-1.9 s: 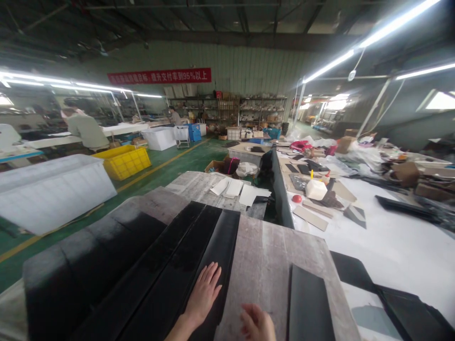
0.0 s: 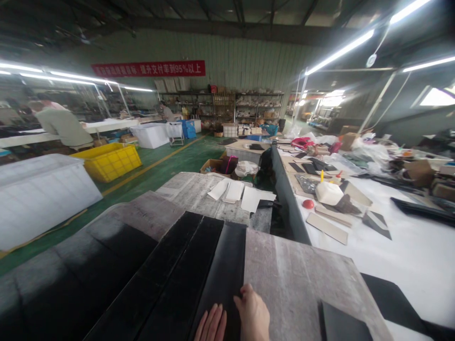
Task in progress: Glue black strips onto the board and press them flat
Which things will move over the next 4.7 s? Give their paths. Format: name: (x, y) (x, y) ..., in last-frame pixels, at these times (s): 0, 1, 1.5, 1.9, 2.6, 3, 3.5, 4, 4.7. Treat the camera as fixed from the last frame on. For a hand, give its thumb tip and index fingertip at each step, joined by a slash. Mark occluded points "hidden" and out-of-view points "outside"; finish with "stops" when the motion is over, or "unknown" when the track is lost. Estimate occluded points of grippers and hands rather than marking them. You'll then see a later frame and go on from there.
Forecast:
long black strip: (225, 284) (226, 278) (226, 277) (220, 295) (220, 297) (221, 287) (219, 289) (217, 287) (220, 282)
long black strip: hidden hidden hidden (238, 240) (238, 257) (237, 271) (237, 293) (235, 286) (237, 280)
right hand: (242, 299)/(241, 295) (241, 237)/(245, 234) (238, 241)/(243, 242) (233, 268)/(237, 266) (231, 316)/(228, 313) outside/(225, 322) (246, 308)/(245, 300) (239, 304)/(236, 305) (239, 307)/(234, 308)

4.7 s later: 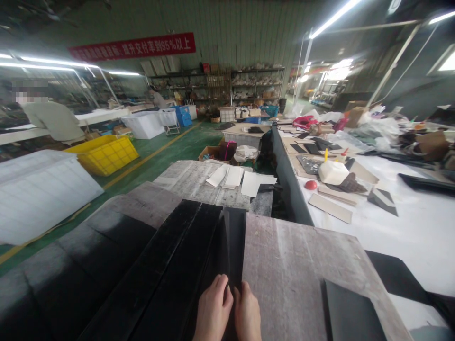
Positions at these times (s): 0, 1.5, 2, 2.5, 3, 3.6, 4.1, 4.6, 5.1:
long black strip: (220, 267) (212, 264) (225, 268) (226, 263) (225, 273) (223, 272) (228, 273) (232, 267) (231, 248)
long black strip: (237, 265) hidden (276, 266) stops
left hand: (223, 287)/(229, 282) (220, 288)/(229, 285) (235, 285)/(240, 284) (233, 285)/(240, 284) (239, 312)/(237, 292) (224, 294)/(228, 278) (211, 264)/(217, 247) (216, 255)/(217, 242) (209, 248)/(216, 234)

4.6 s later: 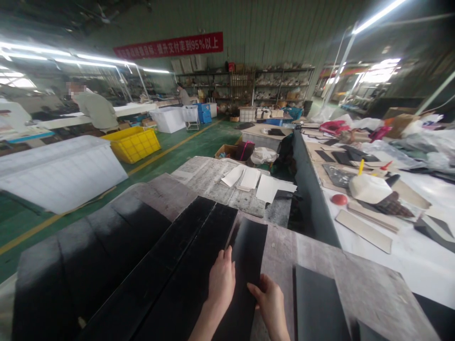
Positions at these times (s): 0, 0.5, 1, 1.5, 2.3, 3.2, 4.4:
long black strip: (243, 278) (243, 256) (245, 254) (244, 251) (242, 257) stops
left hand: (228, 262)/(230, 248) (221, 253)/(230, 238) (234, 253)/(240, 240) (241, 255)/(244, 243) (239, 260)/(243, 245) stops
right hand: (251, 284)/(251, 284) (250, 267)/(251, 268) (251, 265)/(253, 261) (252, 263)/(255, 259) (252, 266)/(255, 260) (249, 262)/(252, 245) (245, 237)/(246, 224)

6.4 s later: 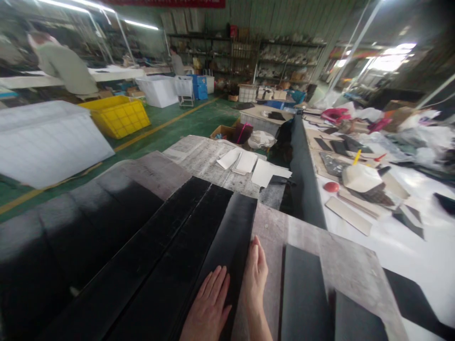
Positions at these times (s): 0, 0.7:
long black strip: (305, 296) (304, 320)
right hand: (253, 251)/(255, 239) (315, 288)/(326, 292)

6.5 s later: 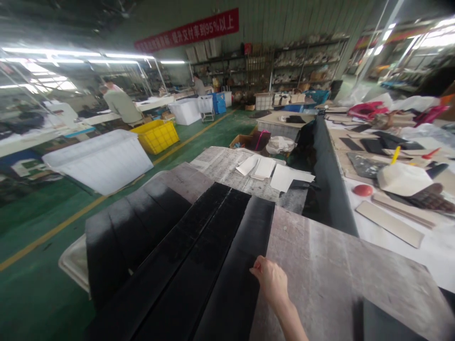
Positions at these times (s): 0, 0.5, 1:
long black strip: (242, 270) (248, 254) (245, 266)

